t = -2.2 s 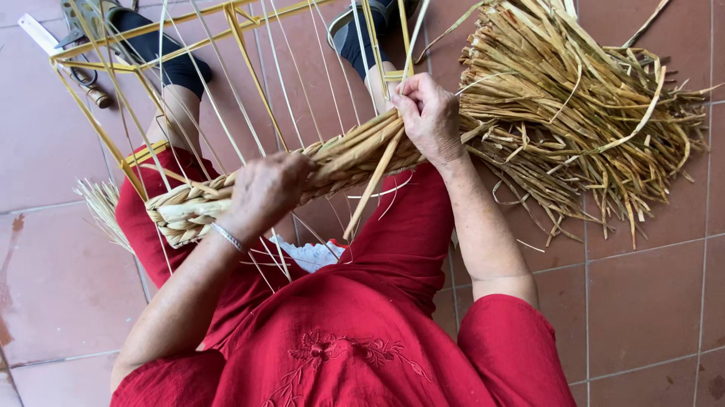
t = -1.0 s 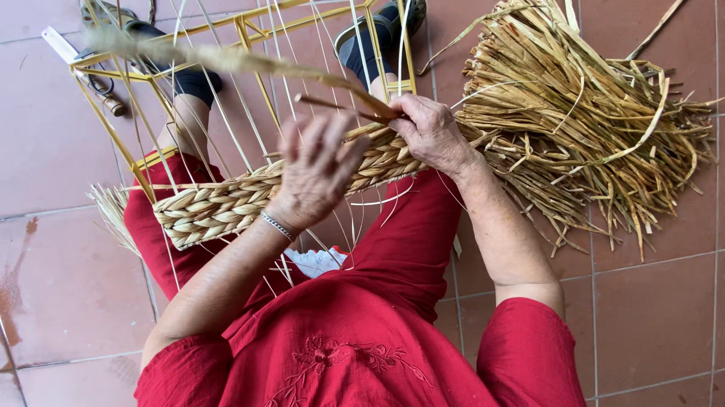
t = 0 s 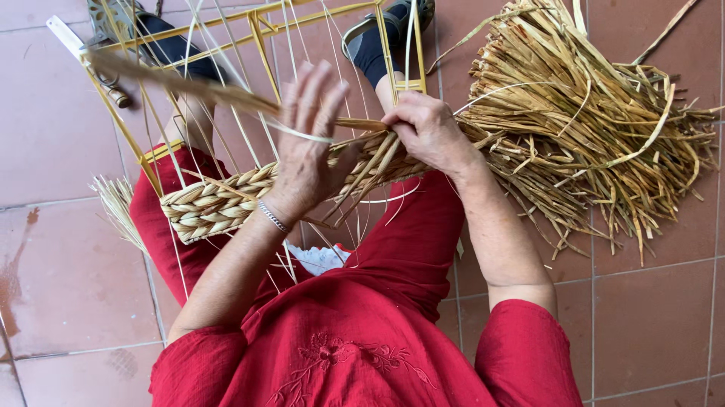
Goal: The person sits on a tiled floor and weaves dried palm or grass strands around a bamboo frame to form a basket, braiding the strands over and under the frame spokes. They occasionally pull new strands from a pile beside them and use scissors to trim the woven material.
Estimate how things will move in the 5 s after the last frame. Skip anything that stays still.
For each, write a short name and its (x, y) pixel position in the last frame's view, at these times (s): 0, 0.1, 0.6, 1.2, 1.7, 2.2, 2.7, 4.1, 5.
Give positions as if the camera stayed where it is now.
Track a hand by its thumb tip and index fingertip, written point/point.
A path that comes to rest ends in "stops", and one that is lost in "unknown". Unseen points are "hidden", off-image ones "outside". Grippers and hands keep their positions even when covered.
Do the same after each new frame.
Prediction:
partly woven basket on yellow frame: (289, 170) (277, 205) (285, 187) (310, 188) (308, 200) (309, 205) (313, 203) (305, 208) (306, 207)
left hand: (356, 155)/(339, 94) (321, 151)/(288, 97) (328, 182)/(328, 173) (320, 190)/(307, 165) (356, 214)/(354, 201) (338, 186)/(348, 160) (340, 204)/(353, 177) (343, 201)/(319, 145) (340, 185)/(324, 190)
right hand: (393, 127)/(388, 123) (376, 158)/(374, 150) (393, 119)/(399, 120) (409, 121)/(415, 104) (399, 135)/(393, 136) (397, 176)/(386, 156) (402, 152)/(402, 145) (379, 153)/(382, 154) (380, 156)/(387, 156)

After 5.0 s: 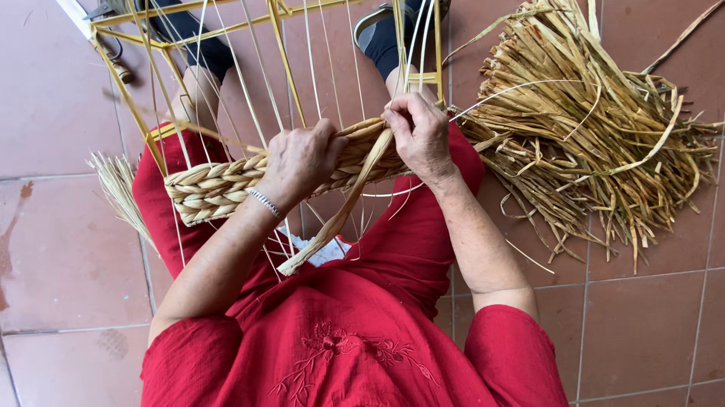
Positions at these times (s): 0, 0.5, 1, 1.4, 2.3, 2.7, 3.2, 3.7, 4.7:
left hand: (342, 139)/(324, 143) (306, 139)/(279, 150) (295, 148)/(274, 157) (290, 143)/(276, 145) (339, 211)/(327, 196) (272, 143)/(283, 120) (384, 94)/(365, 73) (353, 147)/(364, 143) (305, 148)/(297, 144)
right hand: (386, 108)/(393, 109) (407, 93)/(413, 83) (433, 114)/(434, 109) (462, 102)/(467, 92) (381, 103)/(372, 96) (375, 132)/(370, 116) (390, 121)/(382, 103) (374, 113)/(376, 109) (374, 121)/(376, 93)

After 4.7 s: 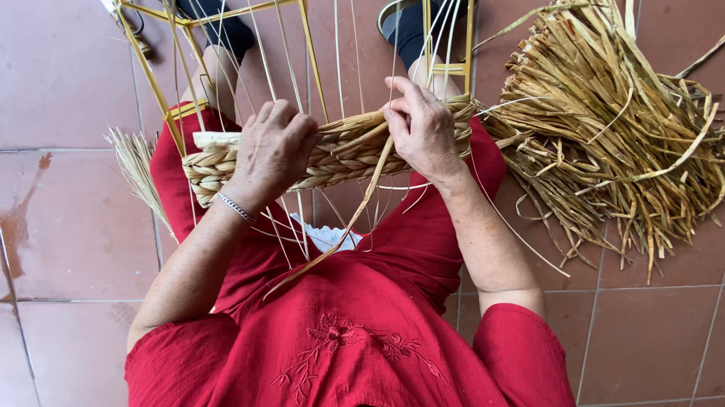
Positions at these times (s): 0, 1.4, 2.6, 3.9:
partly woven basket on yellow frame: (326, 141) (325, 145) (327, 146) (309, 179)
left hand: (317, 136)/(309, 131) (354, 130)/(368, 107) (336, 132)/(332, 126) (277, 176)/(277, 176)
right hand: (389, 109)/(392, 81) (372, 111)/(376, 104) (360, 113)/(369, 116) (483, 181)/(488, 177)

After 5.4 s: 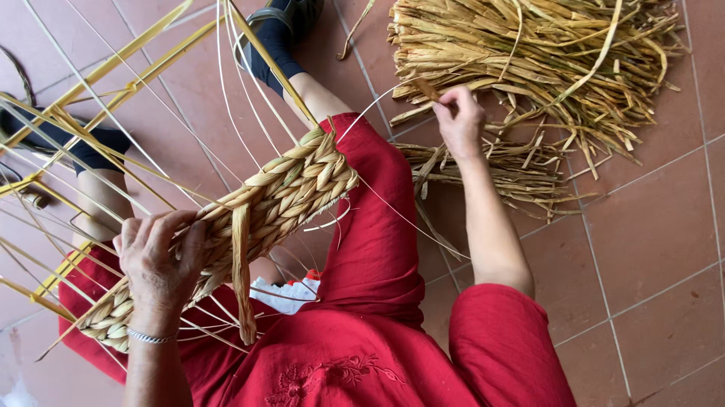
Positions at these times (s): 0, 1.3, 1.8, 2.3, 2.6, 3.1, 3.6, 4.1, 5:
partly woven basket on yellow frame: (221, 226) (177, 197) (177, 197) (185, 206) (193, 201) (187, 207) (191, 205) (187, 207) (205, 196)
long dried weaving strand: (428, 93) (108, 272) (65, 356) outside outside (122, 245) (123, 248) (104, 261) (119, 255)
right hand: (430, 96)/(440, 90) (154, 274)/(183, 283) (296, 267)/(307, 257) (265, 142)/(256, 128) (232, 135)/(225, 124) (252, 158)/(252, 153) (235, 131)/(213, 100) (234, 157)/(214, 146) (239, 143)/(226, 130)

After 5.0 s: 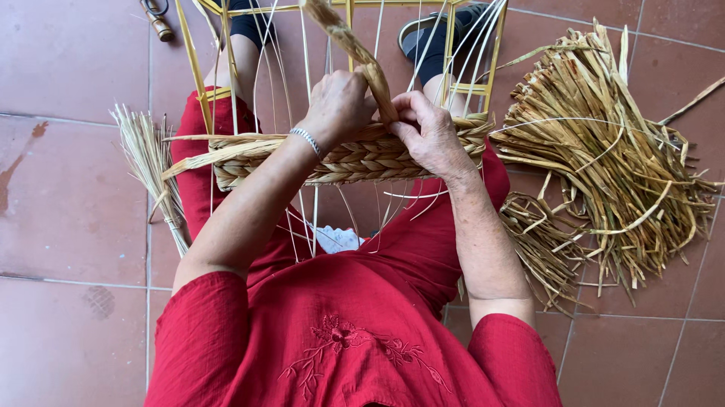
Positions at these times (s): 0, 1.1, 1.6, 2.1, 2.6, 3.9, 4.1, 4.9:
long dried weaving strand: (244, 147) (273, 210) (235, 201) (279, 83) (360, 50) (325, 94) (306, 84) (256, 92)
left hand: (373, 93)/(364, 91) (318, 135)/(302, 124) (324, 169)/(320, 159) (348, 151)/(364, 128) (364, 92)/(351, 57) (305, 152)/(301, 139) (264, 126)/(274, 128) (154, 145)/(175, 150)
right hand: (391, 122)/(390, 108) (374, 117)/(382, 120) (371, 119)/(363, 108) (371, 117)/(373, 113) (380, 105)/(383, 94) (406, 129)/(405, 116) (493, 113)/(499, 107) (485, 128)/(477, 126)

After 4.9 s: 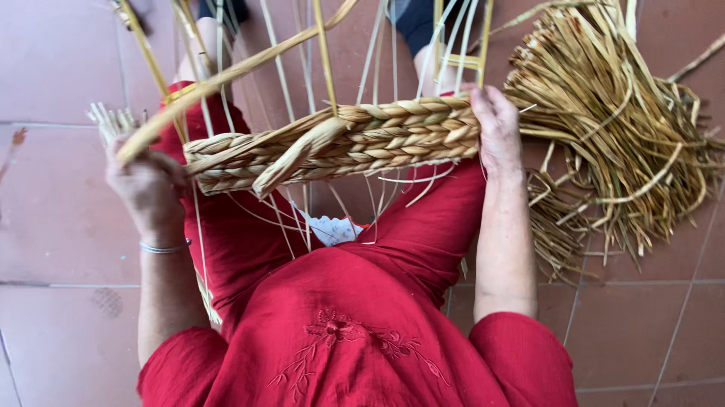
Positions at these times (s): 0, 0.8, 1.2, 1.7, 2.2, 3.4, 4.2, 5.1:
long dried weaving strand: (227, 75) (206, 127) (185, 128) (204, 128) (204, 123) (183, 159) (192, 200) (255, 135)
left hand: (122, 143)/(148, 145) (265, 181)/(248, 167) (250, 128)/(242, 109) (317, 118)/(309, 97) (318, 103)/(316, 96) (316, 88)/(309, 81) (284, 138)/(263, 138) (246, 147)/(242, 141)
right hand: (478, 95)/(470, 93) (345, 116)/(332, 95) (344, 115)/(321, 79) (324, 96)/(325, 88) (326, 99)/(326, 95) (339, 96)/(331, 84) (318, 88)/(327, 92) (310, 135)/(297, 109)

